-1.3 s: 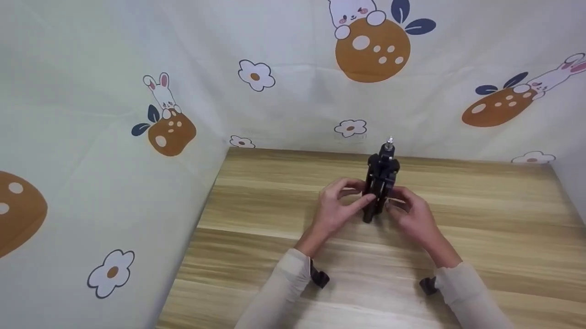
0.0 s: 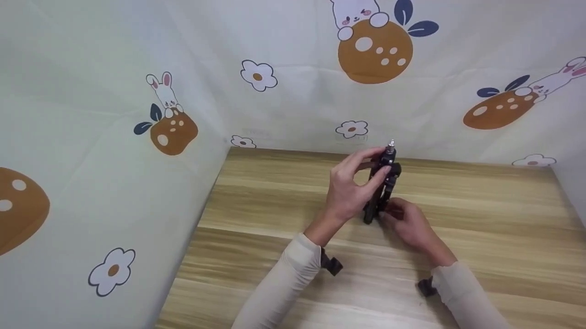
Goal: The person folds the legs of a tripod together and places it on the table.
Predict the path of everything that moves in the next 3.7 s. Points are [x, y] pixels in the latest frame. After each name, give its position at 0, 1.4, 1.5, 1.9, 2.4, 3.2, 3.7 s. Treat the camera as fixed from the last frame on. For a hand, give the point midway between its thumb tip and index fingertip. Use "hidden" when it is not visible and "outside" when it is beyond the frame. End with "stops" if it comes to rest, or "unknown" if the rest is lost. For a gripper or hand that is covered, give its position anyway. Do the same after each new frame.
black tripod: [382, 185] [365, 187] [363, 188] [361, 193] [359, 199] [360, 204] [361, 207]
left hand: [383, 161] [328, 164] [324, 166] [314, 176] [308, 186] [310, 199] [309, 202]
right hand: [376, 212] [394, 209] [396, 209] stops

